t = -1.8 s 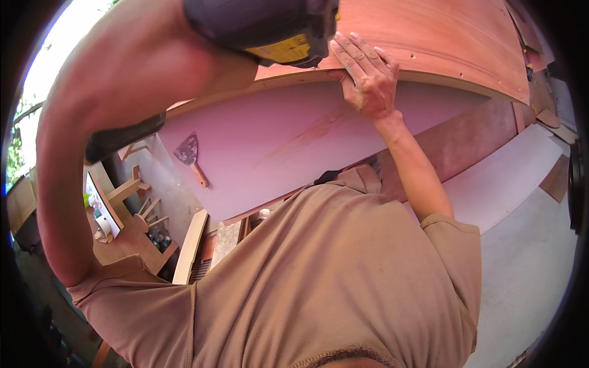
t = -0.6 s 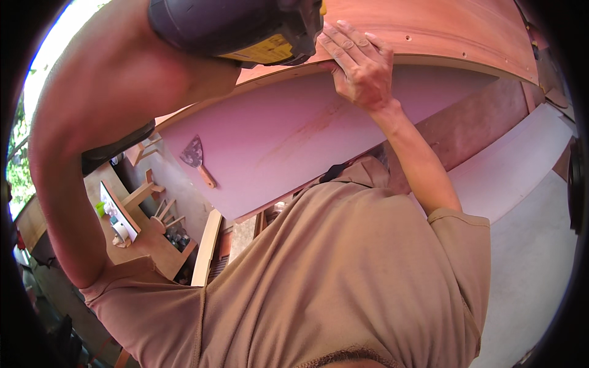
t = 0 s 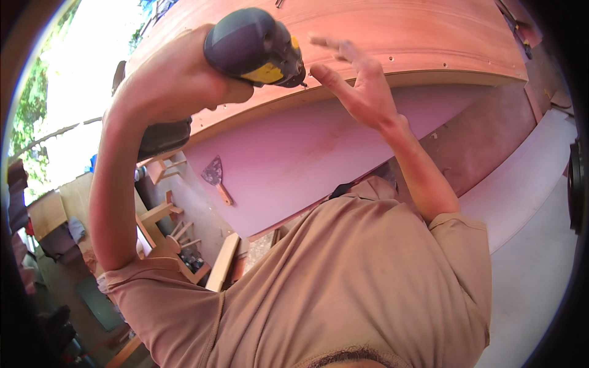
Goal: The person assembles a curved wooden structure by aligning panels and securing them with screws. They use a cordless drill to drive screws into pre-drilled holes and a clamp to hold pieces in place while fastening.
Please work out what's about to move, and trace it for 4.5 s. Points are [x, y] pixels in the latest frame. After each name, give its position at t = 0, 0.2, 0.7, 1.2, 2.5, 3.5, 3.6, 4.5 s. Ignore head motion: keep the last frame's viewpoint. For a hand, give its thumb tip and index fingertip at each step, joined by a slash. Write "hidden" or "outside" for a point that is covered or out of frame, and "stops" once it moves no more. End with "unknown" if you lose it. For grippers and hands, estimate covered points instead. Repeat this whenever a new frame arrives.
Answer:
grey and yellow cordless drill: [253, 51] [225, 83] [261, 96] [221, 84] [190, 83] [240, 43] [242, 41] [208, 46]
metal screwdriver bit: [303, 85] [301, 89] [297, 97] [303, 78] [243, 77] hidden hidden hidden
black screw: hidden hidden hidden hidden outside [317, 70] [318, 71] [312, 64]
left hand: [241, 98]/[252, 59] [243, 95]/[240, 63] [210, 119]/[209, 93] [222, 118]/[225, 84] [196, 112]/[195, 81] [239, 87]/[239, 52] [237, 88]/[240, 52] [242, 93]/[250, 53]
right hand: [304, 80]/[310, 41] [195, 110]/[216, 46] [204, 75]/[221, 56] [189, 104]/[203, 41] outside [312, 76]/[305, 67] [311, 77]/[304, 68] [172, 93]/[189, 44]

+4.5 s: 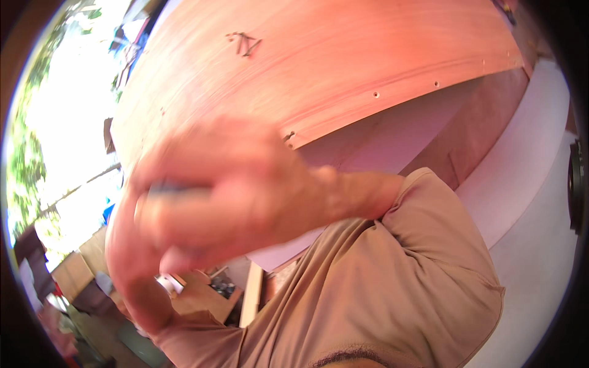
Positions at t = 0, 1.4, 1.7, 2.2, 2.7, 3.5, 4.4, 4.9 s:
grey and yellow cordless drill: [177, 191] [181, 159] [176, 148] [193, 155] [300, 118] [344, 57] [361, 101] [364, 95]
metal screwdriver bit: hidden [235, 153] [233, 157] [242, 160] [408, 133] [418, 103] [369, 101] [372, 100]
black screw: hidden [245, 43] [267, 27] [370, 76] [366, 87] [368, 91] [402, 80] [395, 78]
left hand: [230, 217]/[222, 163] [191, 189]/[183, 163] [190, 181]/[182, 162] [206, 188]/[193, 166] [326, 195]/[298, 107] [358, 135]/[332, 57] [268, 161]/[265, 102] [284, 157]/[274, 108]
right hand: [173, 266]/[160, 226] [249, 49]/[245, 39] [262, 35]/[263, 22] [373, 72]/[368, 68] [371, 87]/[366, 79] [369, 94]/[364, 87] [368, 217]/[417, 158] [367, 126]/[398, 113]

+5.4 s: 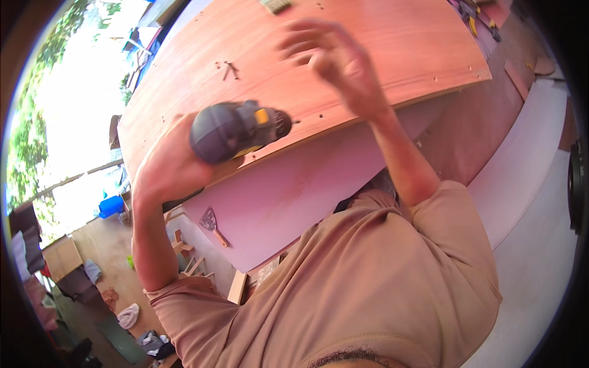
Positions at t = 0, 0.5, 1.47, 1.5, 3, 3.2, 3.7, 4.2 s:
grey and yellow cordless drill: [235, 131] [173, 160] [277, 132] [287, 130] [348, 76] [350, 75] [367, 68] [363, 72]
metal screwdriver bit: [296, 122] [211, 160] [356, 117] [366, 117] [406, 102] [406, 102] [417, 106] [410, 107]
black screw: hidden hidden [371, 95] [371, 95] [369, 104] [369, 104] [420, 108] [413, 109]
left hand: [235, 164]/[234, 124] [178, 184]/[175, 161] [276, 173]/[274, 116] [291, 170]/[289, 114] [346, 119]/[334, 68] [352, 116]/[337, 67] [367, 114]/[361, 64] [355, 115]/[348, 60]
right hand: [297, 65]/[286, 34] [240, 69]/[246, 61] [373, 93]/[366, 90] [373, 94]/[365, 92] [372, 106]/[365, 106] [372, 106]/[364, 103] [474, 60]/[465, 54] [478, 76]/[466, 58]

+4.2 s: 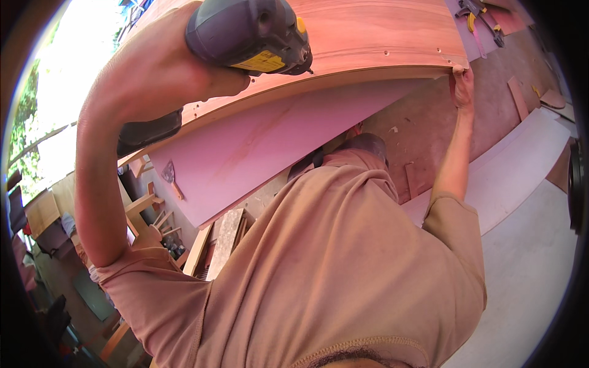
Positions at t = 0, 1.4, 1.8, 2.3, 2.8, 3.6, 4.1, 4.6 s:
grey and yellow cordless drill: [250, 37] [227, 60] [230, 66] [237, 72] [241, 76] [245, 67] [242, 49] [300, 53]
metal screwdriver bit: [309, 71] [313, 58] [322, 53] [328, 52] [329, 55] [332, 55] [325, 60] [329, 46]
left hand: [234, 78]/[240, 27] [200, 88]/[226, 34] [231, 82]/[263, 40] [240, 84]/[279, 43] [242, 86]/[279, 45] [248, 86]/[283, 45] [239, 73]/[275, 36] [259, 82]/[274, 44]
right hand: [458, 66]/[451, 48] [463, 58]/[459, 47] [466, 64]/[460, 54] [462, 61]/[456, 49] [463, 67]/[459, 60] [468, 79]/[463, 71] [462, 58]/[468, 54] [196, 60]/[222, 52]

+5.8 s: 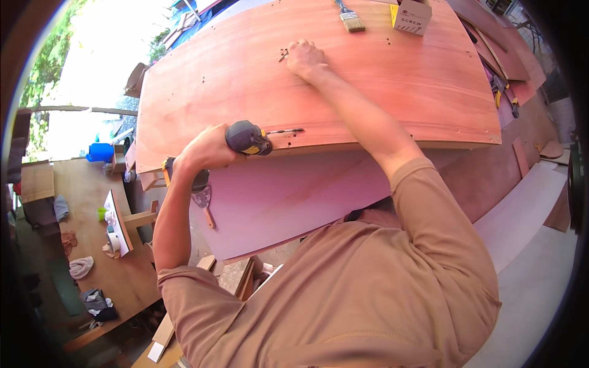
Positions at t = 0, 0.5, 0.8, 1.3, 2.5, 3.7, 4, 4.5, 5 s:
grey and yellow cordless drill: [247, 138] [222, 163] [241, 189] [267, 186] [304, 194] [366, 206] [363, 191] [271, 204] [305, 194]
metal screwdriver bit: [286, 132] [276, 133] [296, 116] [317, 135] [349, 144] [386, 150] [368, 133] [295, 157] [361, 139]
black screw: [287, 53] [303, 59] [303, 59] [303, 59] [303, 59] [303, 59] [303, 59] [300, 55] [445, 97]
left hand: [240, 157]/[243, 137] [235, 174]/[230, 164] [256, 202]/[252, 183] [280, 206]/[280, 171] [326, 189]/[295, 162] [371, 231]/[371, 177] [368, 211]/[355, 158] [288, 216]/[263, 189] [321, 208]/[311, 183]
right hand: [289, 57]/[294, 49] [291, 132]/[296, 124] [308, 111]/[308, 114] [352, 107]/[330, 119] [300, 143]/[326, 131] [362, 147]/[369, 150] [355, 127]/[358, 136] [304, 56]/[313, 46] [436, 99]/[428, 98]

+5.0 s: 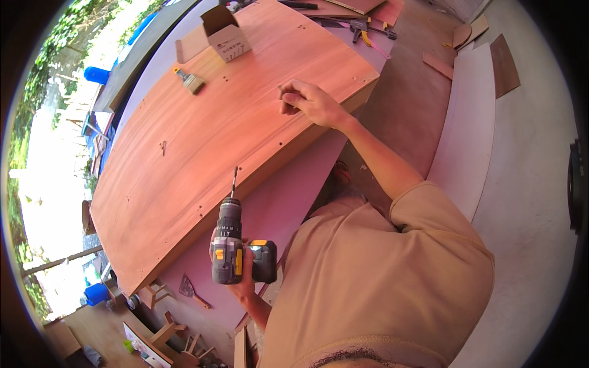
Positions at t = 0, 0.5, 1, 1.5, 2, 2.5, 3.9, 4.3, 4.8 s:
grey and yellow cordless drill: [228, 247] [288, 127] [333, 55] [353, 33] [354, 30] [359, 31] [360, 31] [358, 30] [352, 31]
metal screwdriver bit: [235, 180] [333, 87] [378, 61] [384, 58] [385, 59] [387, 57] [380, 62] stops
black screw: [281, 90] [371, 69] [368, 76] [364, 80] [363, 81] [364, 82] [372, 75] stops
left hand: [248, 250]/[228, 236] [309, 149]/[289, 120] [347, 76]/[335, 47] [355, 50]/[360, 31] [357, 47]/[360, 30] [358, 41]/[365, 32] [357, 43]/[357, 30] [354, 38]/[353, 30] [348, 38]/[348, 31]
right hand: [282, 96]/[278, 100] [365, 80]/[364, 78] [362, 89]/[361, 82] [359, 91]/[359, 87] [359, 91]/[359, 87] [359, 92]/[358, 86] [366, 97]/[354, 74] stops

